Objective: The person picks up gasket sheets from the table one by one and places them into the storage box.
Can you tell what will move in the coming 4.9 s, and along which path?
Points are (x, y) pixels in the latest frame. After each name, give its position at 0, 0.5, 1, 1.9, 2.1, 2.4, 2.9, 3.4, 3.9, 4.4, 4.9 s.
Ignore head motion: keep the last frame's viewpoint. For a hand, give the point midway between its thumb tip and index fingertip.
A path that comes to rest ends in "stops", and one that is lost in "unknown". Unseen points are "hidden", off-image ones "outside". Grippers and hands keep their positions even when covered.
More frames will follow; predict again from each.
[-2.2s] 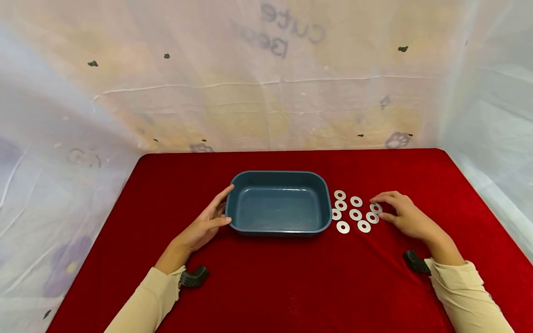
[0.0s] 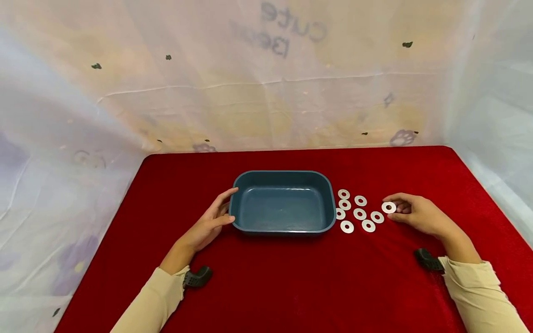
silver metal ring gasket: (389, 207) (388, 207) (389, 207) (385, 180) (381, 180) (377, 181) (365, 185) (351, 192) (336, 201) stops
right hand: (383, 211) (383, 211) (384, 209) (381, 184) (377, 183) (371, 184) (360, 188) (346, 195) (331, 204) stops

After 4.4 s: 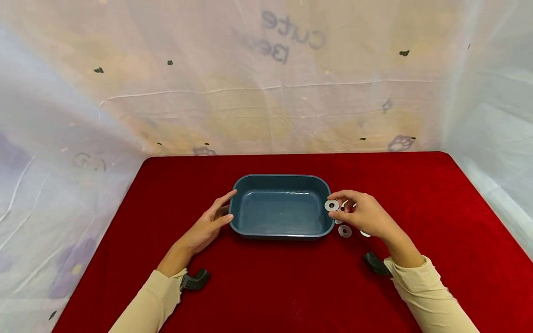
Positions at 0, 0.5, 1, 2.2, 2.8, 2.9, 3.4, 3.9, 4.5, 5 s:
silver metal ring gasket: (331, 205) (331, 206) (330, 205) (308, 229) stops
right hand: (327, 209) (327, 209) (325, 208) (333, 202) (351, 200) (354, 200) (367, 207) (372, 221) stops

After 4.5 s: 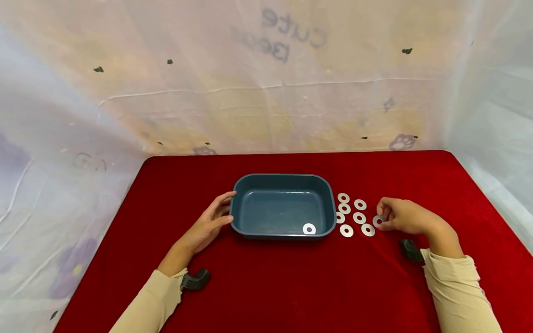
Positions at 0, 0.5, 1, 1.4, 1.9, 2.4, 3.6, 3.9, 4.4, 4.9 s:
silver metal ring gasket: (378, 221) (380, 219) (380, 219) (382, 215) (383, 213) (383, 211) (384, 206) (383, 205) (379, 205) (373, 205)
right hand: (376, 224) (375, 224) (376, 224) (379, 221) (380, 218) (379, 217) (379, 211) (378, 210) (373, 211) (367, 211)

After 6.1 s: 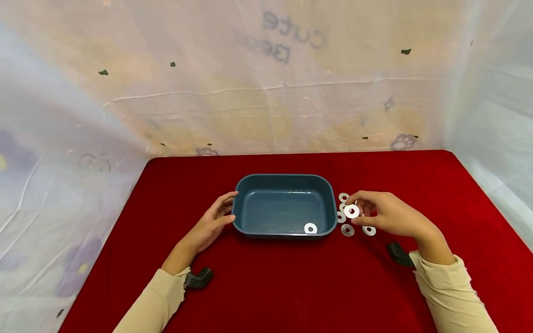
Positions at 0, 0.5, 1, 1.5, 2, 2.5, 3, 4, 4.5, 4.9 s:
silver metal ring gasket: (351, 211) (341, 208) (334, 208) (331, 208) (330, 208) (304, 222) stops
right hand: (347, 216) (337, 213) (329, 213) (327, 212) (326, 212) (326, 212) (328, 210) (341, 215) (340, 220) (336, 218)

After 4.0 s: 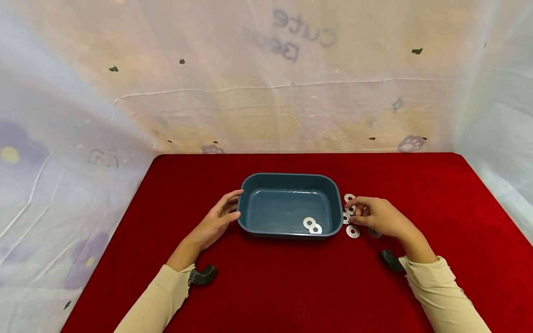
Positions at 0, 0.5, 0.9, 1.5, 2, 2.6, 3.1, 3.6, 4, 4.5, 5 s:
silver metal ring gasket: (346, 218) (347, 218) (347, 218) (347, 218) (348, 216) (351, 213) (353, 211) (354, 209) (356, 207) stops

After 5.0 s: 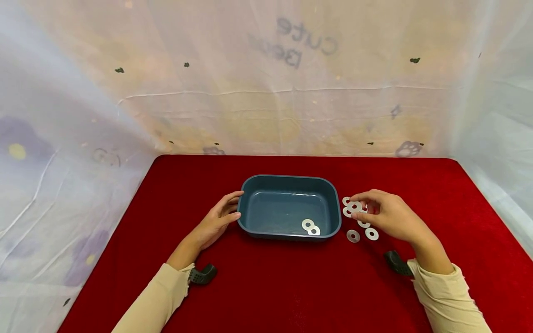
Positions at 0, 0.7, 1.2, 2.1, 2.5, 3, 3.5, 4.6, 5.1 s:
silver metal ring gasket: (355, 206) (349, 208) (336, 214) (336, 209) (336, 207) (336, 206) (317, 215) stops
right hand: (349, 210) (343, 211) (331, 217) (331, 212) (332, 210) (331, 209) (330, 208) (348, 211) (348, 215)

